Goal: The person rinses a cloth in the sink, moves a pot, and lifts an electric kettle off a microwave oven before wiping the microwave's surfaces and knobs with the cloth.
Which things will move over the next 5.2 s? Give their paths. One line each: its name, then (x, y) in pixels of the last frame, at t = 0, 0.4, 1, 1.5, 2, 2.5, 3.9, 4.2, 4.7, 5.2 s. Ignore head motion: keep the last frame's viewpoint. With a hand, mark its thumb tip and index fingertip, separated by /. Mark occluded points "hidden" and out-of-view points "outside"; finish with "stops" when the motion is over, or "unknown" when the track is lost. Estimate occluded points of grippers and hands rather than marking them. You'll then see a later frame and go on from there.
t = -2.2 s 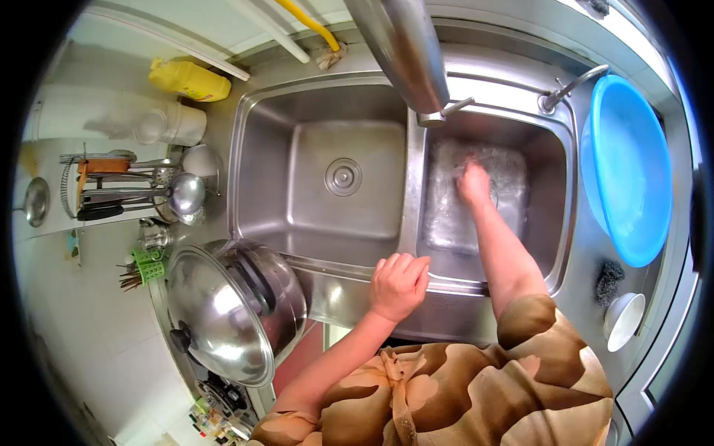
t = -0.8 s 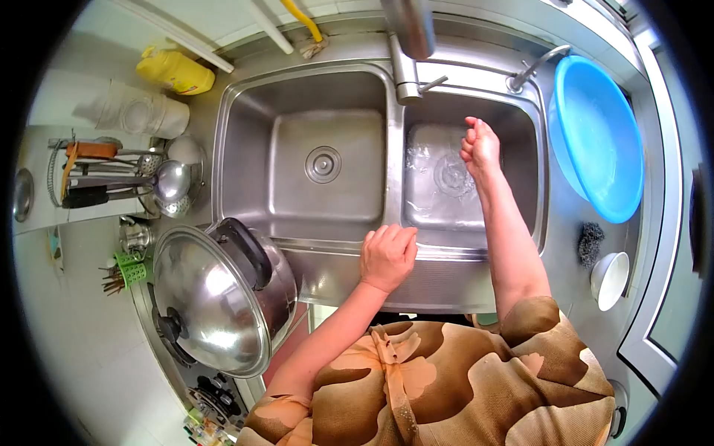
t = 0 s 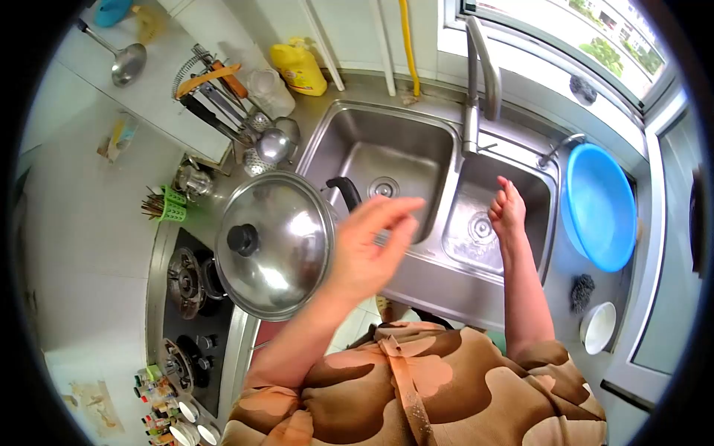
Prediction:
left hand: (410, 223)/(420, 204) (233, 260)/(227, 239) (192, 281)/(186, 270) (200, 282)/(196, 271) (197, 292)/(191, 283) (202, 292)/(196, 284) (177, 272)/(164, 264) (207, 196)/(193, 176) (250, 158)/(241, 130) (268, 147)/(258, 118)
right hand: (510, 181)/(497, 179) (513, 185)/(502, 184) (521, 202)/(510, 201) (519, 210)/(507, 209) (502, 205)/(493, 199) (484, 196)/(483, 183) (489, 191)/(483, 198) (479, 178)/(474, 186) (485, 193)/(483, 201) (454, 198)/(454, 207)

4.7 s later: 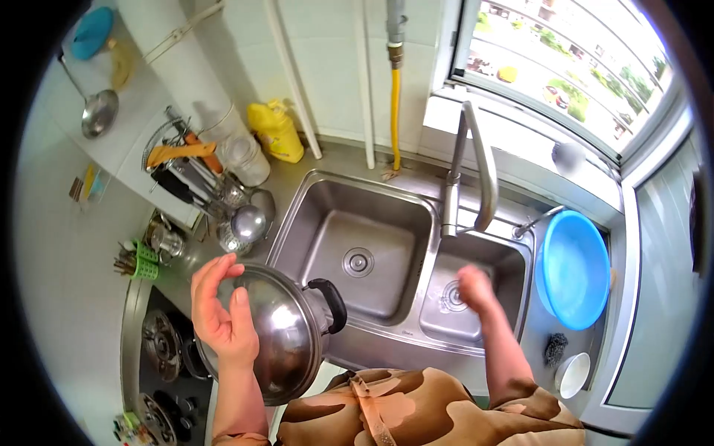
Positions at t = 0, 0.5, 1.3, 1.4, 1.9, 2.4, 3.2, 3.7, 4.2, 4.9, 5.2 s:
small white cloth: hidden hidden (317, 145) (308, 132) (292, 116) (289, 116) (288, 121) (288, 120) (288, 117) (291, 119) (296, 120)
left hand: (237, 291)/(223, 261) (253, 273)/(240, 242) (269, 136)/(262, 119) (269, 126)/(264, 107) (265, 120)/(274, 100) (267, 120)/(276, 102) (267, 119)/(276, 101) (272, 118)/(276, 106) (269, 121)/(275, 105) (272, 123)/(277, 105) (269, 129)/(270, 105)
right hand: (462, 270)/(459, 278) (431, 279)/(431, 285) (318, 147)/(312, 134) (308, 135)/(305, 123) (291, 117)/(290, 113) (288, 120)/(286, 111) (287, 123)/(282, 116) (287, 123)/(283, 115) (285, 122)/(280, 113) (288, 121)/(285, 113) (295, 120)/(291, 111)

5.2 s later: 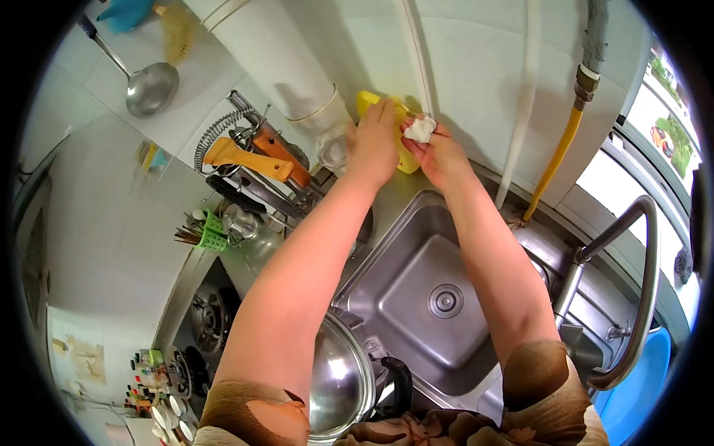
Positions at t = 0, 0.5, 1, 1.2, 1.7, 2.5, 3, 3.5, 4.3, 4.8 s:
small white cloth: (419, 129) (465, 224) (516, 330) (500, 363) (425, 422) (235, 443) (162, 441) outside stops
smartphone: hidden hidden (272, 294) (272, 294) (269, 294) (230, 342) (208, 442) outside outside outside
left hand: (381, 136)/(386, 102) (266, 285)/(274, 245) (251, 310)/(248, 293) (266, 316)/(253, 288) (283, 320)/(254, 293) (229, 371)/(233, 351) outside outside outside outside
right hand: (419, 129)/(414, 116) (468, 214)/(466, 205) (524, 323)/(514, 306) (500, 364)/(496, 343) (433, 410)/(412, 399) (230, 438)/(227, 432) (160, 439)/(157, 437) outside outside outside

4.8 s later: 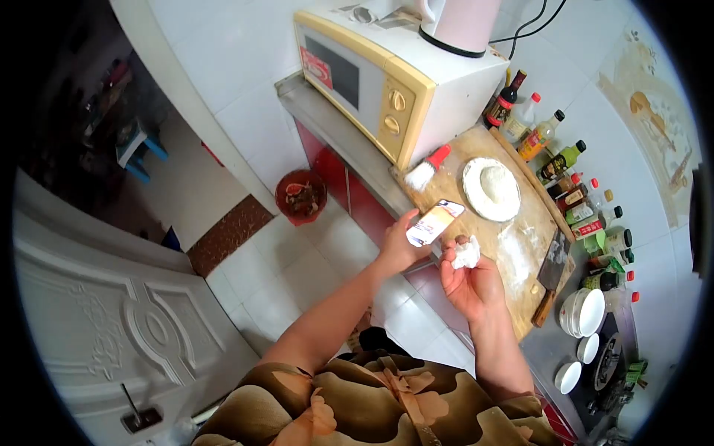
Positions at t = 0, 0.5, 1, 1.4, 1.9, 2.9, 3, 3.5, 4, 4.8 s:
small white cloth: (465, 253) (443, 155) (431, 123) (448, 83) (464, 62) (481, 61) (481, 58) (485, 53) (475, 33) (447, 5)
smartphone: (435, 223) (430, 209) (431, 186) stops
pink electric kettle: (459, 25) (459, 25) (459, 25) (459, 25) (471, 6) outside outside outside outside outside
left hand: (429, 249)/(414, 210) (439, 222)/(434, 193) (363, 112)/(363, 88) outside outside outside outside outside outside outside
right hand: (465, 247)/(462, 237) (445, 145)/(440, 138) (432, 119)/(432, 110) (450, 81)/(450, 72) (465, 59)/(463, 52) (484, 57)/(480, 49) (483, 55)/(479, 48) (488, 51)/(481, 43) (481, 33)/(477, 27) (448, 2)/outside

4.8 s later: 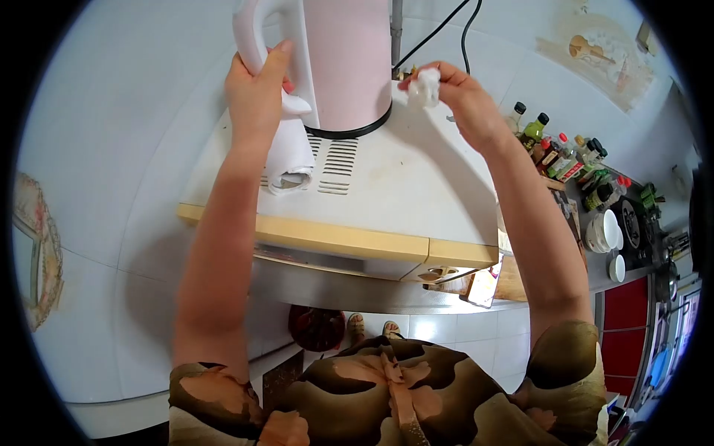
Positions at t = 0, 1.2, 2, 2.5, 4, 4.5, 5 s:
small white cloth: (424, 88) (414, 96) (420, 84) (394, 77) (420, 109) (415, 99) (405, 112)
pink electric kettle: (338, 61) (338, 43) stops
left hand: (296, 45)/(279, 53) (397, 101)/(397, 90) (401, 87)/(400, 76) (374, 80)/(377, 70) (399, 113)/(399, 99) (393, 102)/(393, 94) (386, 113)/(386, 104)
right hand: (424, 83)/(409, 78) (414, 117)/(420, 98) (430, 111)/(437, 91) (437, 132)/(440, 105) (438, 108)/(445, 90) (436, 125)/(444, 101) (432, 153)/(439, 119)

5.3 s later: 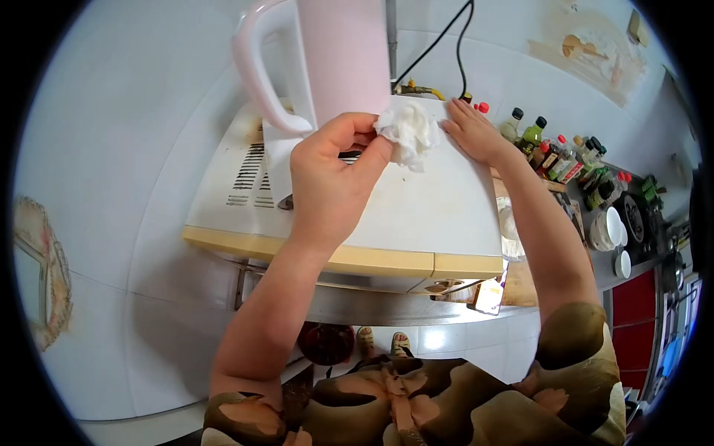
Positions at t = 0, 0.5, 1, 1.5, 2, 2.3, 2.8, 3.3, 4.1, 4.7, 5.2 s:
small white cloth: (407, 134) (394, 142) (401, 134) (435, 136) (428, 140) (449, 153) (506, 280) (462, 289) (463, 295) (518, 371) (537, 382)
left hand: (389, 136)/(388, 125) (370, 146)/(366, 129) (377, 137)/(374, 122) (408, 138)/(406, 120) (409, 141)/(409, 132) (430, 153)/(432, 144) (377, 200)/(378, 183) (364, 209)/(356, 207) (366, 209)/(357, 209) (475, 348)/(497, 321) (496, 323)/(524, 300)
right hand: (443, 124)/(451, 103) (443, 138)/(451, 115) (418, 166)/(424, 134) (417, 151)/(424, 122) (452, 129)/(448, 114) (474, 165)/(465, 116) (519, 282)/(519, 266) (466, 296)/(476, 290) (458, 301)/(467, 291) (514, 374)/(518, 366) (535, 385)/(538, 379)

